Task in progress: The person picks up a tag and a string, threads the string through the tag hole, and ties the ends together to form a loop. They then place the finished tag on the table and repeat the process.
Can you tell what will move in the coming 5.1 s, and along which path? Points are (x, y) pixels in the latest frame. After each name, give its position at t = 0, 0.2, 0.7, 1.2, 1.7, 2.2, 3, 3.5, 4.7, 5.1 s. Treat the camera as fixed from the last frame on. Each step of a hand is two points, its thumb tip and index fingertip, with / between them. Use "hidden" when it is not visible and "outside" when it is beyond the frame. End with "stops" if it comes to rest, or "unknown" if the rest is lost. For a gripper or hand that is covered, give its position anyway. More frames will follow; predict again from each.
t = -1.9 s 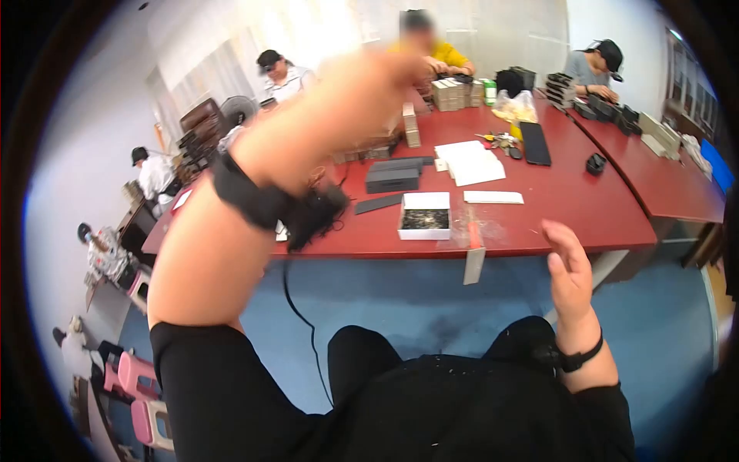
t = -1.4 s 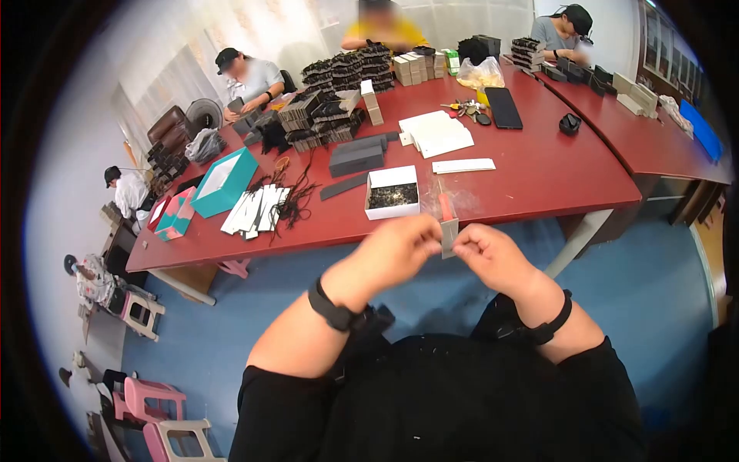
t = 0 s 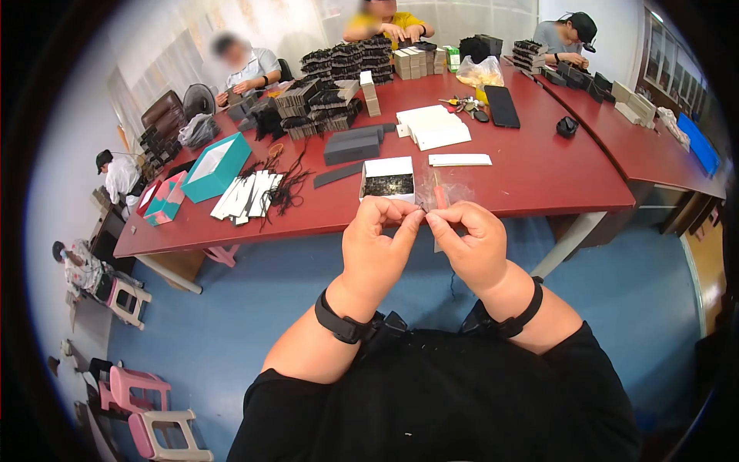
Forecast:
thin black string: (450, 271) (449, 273) (446, 271) (442, 279) (447, 274) (459, 261) (434, 288) (447, 290) (438, 264) (415, 264)
left hand: (417, 215)/(400, 217) (418, 220)/(399, 219) (417, 226)/(400, 227) (417, 228)/(401, 230) (430, 248)/(430, 225) (451, 276)/(467, 277) (419, 271)/(418, 263) (417, 272)/(412, 270) (411, 276)/(420, 258) (408, 262)/(407, 264)
right hand: (432, 224)/(436, 219) (433, 225)/(437, 221) (432, 226)/(437, 224) (431, 229)/(433, 227) (436, 230)/(429, 237) (466, 205)/(459, 209) (440, 253)/(434, 259) (433, 265)/(433, 270) (426, 270)/(429, 265) (426, 256)/(435, 251)

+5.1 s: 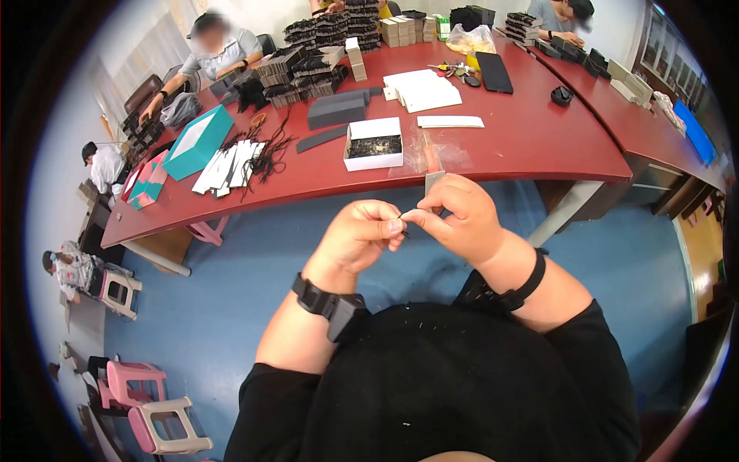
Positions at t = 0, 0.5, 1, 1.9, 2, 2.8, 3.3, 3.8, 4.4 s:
thin black string: (404, 225) (408, 209) (404, 209) (409, 226) (412, 231) (418, 225) stops
left hand: (397, 223)/(396, 226) (389, 200)/(399, 202) (403, 218)/(398, 211) (407, 233)/(402, 224) (406, 234)/(404, 229) (416, 228)/(416, 225) (421, 233)/(411, 220) (400, 222)/(395, 221) (411, 230)/(405, 226)
right hand: (416, 216)/(426, 210) (407, 209)/(408, 201) (410, 205)/(407, 207) (419, 232)/(420, 226) (419, 235)/(421, 231) (427, 230)/(426, 224) (426, 217)/(422, 221) (423, 225)/(420, 227) (429, 224)/(426, 229)

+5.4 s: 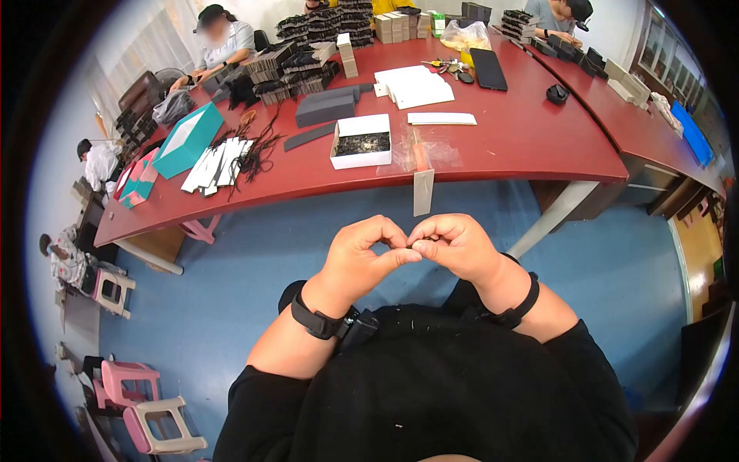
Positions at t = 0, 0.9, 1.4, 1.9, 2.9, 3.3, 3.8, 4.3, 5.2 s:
white paper hang tag: (423, 193) (423, 193) (423, 193) (423, 193) (423, 193) (432, 206) (414, 244) (418, 226) (443, 307)
thin black string: (416, 243) (419, 239) (422, 246) (412, 227) (400, 210) (408, 216) (412, 213) (425, 215) (422, 243)
left hand: (413, 258)/(402, 247) (415, 245)/(410, 237) (417, 248)/(416, 245) (401, 230)/(402, 222) (376, 225)/(373, 226) (400, 235)/(397, 217) (402, 229)/(403, 230) (417, 222)/(419, 220) (422, 251)/(416, 222)
right hand: (415, 247)/(410, 244) (425, 229)/(418, 230) (424, 228)/(416, 229) (417, 227)/(405, 230) (437, 201)/(440, 192) (426, 223)/(426, 221) (423, 199)/(418, 202) (449, 201)/(440, 203) (416, 248)/(402, 246)

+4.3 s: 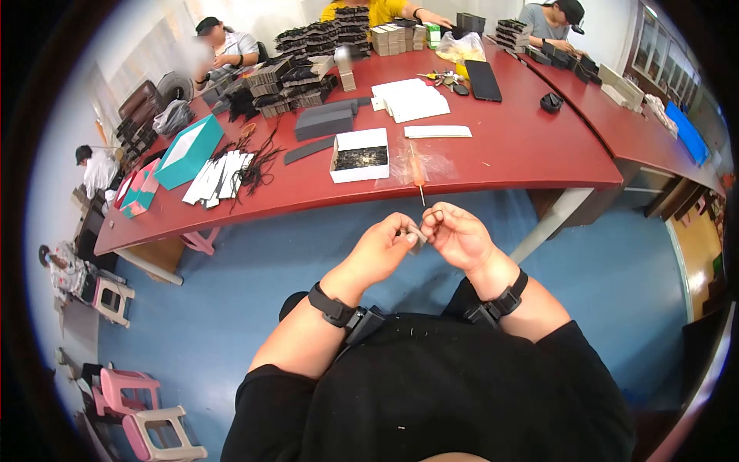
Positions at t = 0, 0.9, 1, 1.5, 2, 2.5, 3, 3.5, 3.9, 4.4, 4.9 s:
white paper hang tag: (416, 238) (427, 312) (434, 318) (420, 277) (395, 276) (228, 160) hidden hidden hidden hidden hidden
thin black string: (423, 226) (420, 254) (422, 254) (434, 253) (420, 265) hidden hidden hidden hidden hidden hidden
black paper hang tag: hidden hidden hidden hidden hidden hidden (307, 146) (362, 181) (448, 220) (438, 208) (412, 213)
white paper hang tag: hidden hidden hidden (436, 131) (436, 131) (436, 131) (436, 131) (430, 132) (474, 133) (450, 230) (438, 214)
left hand: (415, 233)/(417, 232) (420, 262)/(414, 234) (434, 277)/(432, 239) (422, 285)/(427, 253) (404, 293)/(410, 254) (233, 157)/(213, 139) (288, 163)/(277, 158) (324, 208)/(320, 193) (423, 212)/(428, 194) (423, 213)/(436, 193) (402, 207)/(408, 174)
right hand: (446, 213)/(437, 215) (415, 259)/(401, 257) (419, 258)/(401, 255) (450, 222)/(439, 231) (443, 205)/(431, 212) (472, 134)/(461, 135) (463, 137)/(460, 128) (448, 142)/(448, 126) (480, 159)/(487, 144) (457, 247)/(468, 227) (440, 235)/(454, 216)

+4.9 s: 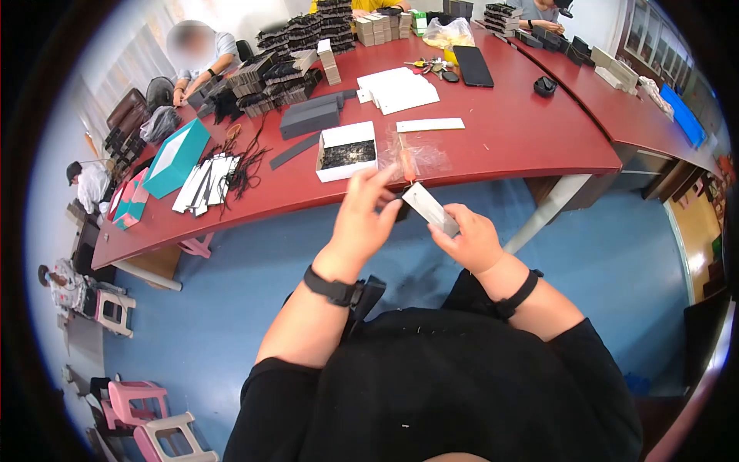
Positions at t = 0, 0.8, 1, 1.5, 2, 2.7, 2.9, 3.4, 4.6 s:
black paper hang tag: (403, 210) (405, 194) stops
white paper hang tag: (430, 209) (411, 202) stops
thin black string: hidden hidden hidden (197, 140) (127, 55) (419, 225) (443, 196) (466, 197) (423, 235)
left hand: (393, 204)/(396, 170) (241, 191)/(232, 197) (236, 194)/(231, 198) (183, 120)/(178, 127) (113, 30)/(107, 39) (411, 239)/(403, 234) (360, 177)/(356, 175) (349, 158)/(345, 157) (405, 203)/(403, 196)
right hand: (433, 231)/(447, 211) (434, 118)/(434, 103) (433, 139)/(435, 117) (441, 144)/(445, 124) (448, 137)/(452, 120) (427, 223)/(425, 225) (442, 185)/(444, 186) (440, 138)/(439, 142) (418, 209)/(426, 205)

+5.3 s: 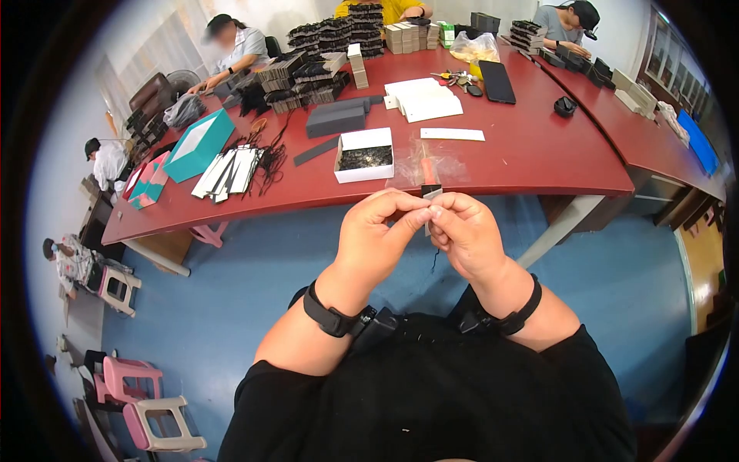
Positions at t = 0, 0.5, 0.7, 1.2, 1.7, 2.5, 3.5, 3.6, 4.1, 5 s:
thin black string: (435, 256) (471, 247) (445, 222) (465, 241) (444, 238) (435, 287) (404, 247) (392, 225) (396, 248) (410, 297)
left hand: (424, 215)/(421, 204) (434, 249)/(422, 199) (437, 216)/(423, 176) (439, 226)/(429, 202) (371, 251)/(370, 249) (410, 266)/(408, 262) (400, 254)/(400, 255) (388, 232)/(390, 230) (402, 255)/(393, 252) (400, 292)/(410, 290)
right hand: (434, 209)/(430, 211) (503, 159)/(496, 161) (466, 157)/(462, 160) (490, 170)/(485, 176) (532, 182)/(527, 182) (426, 253)/(422, 256) (409, 251)/(412, 244) (401, 248)/(395, 235) (407, 248)/(408, 248) (425, 309)/(423, 301)

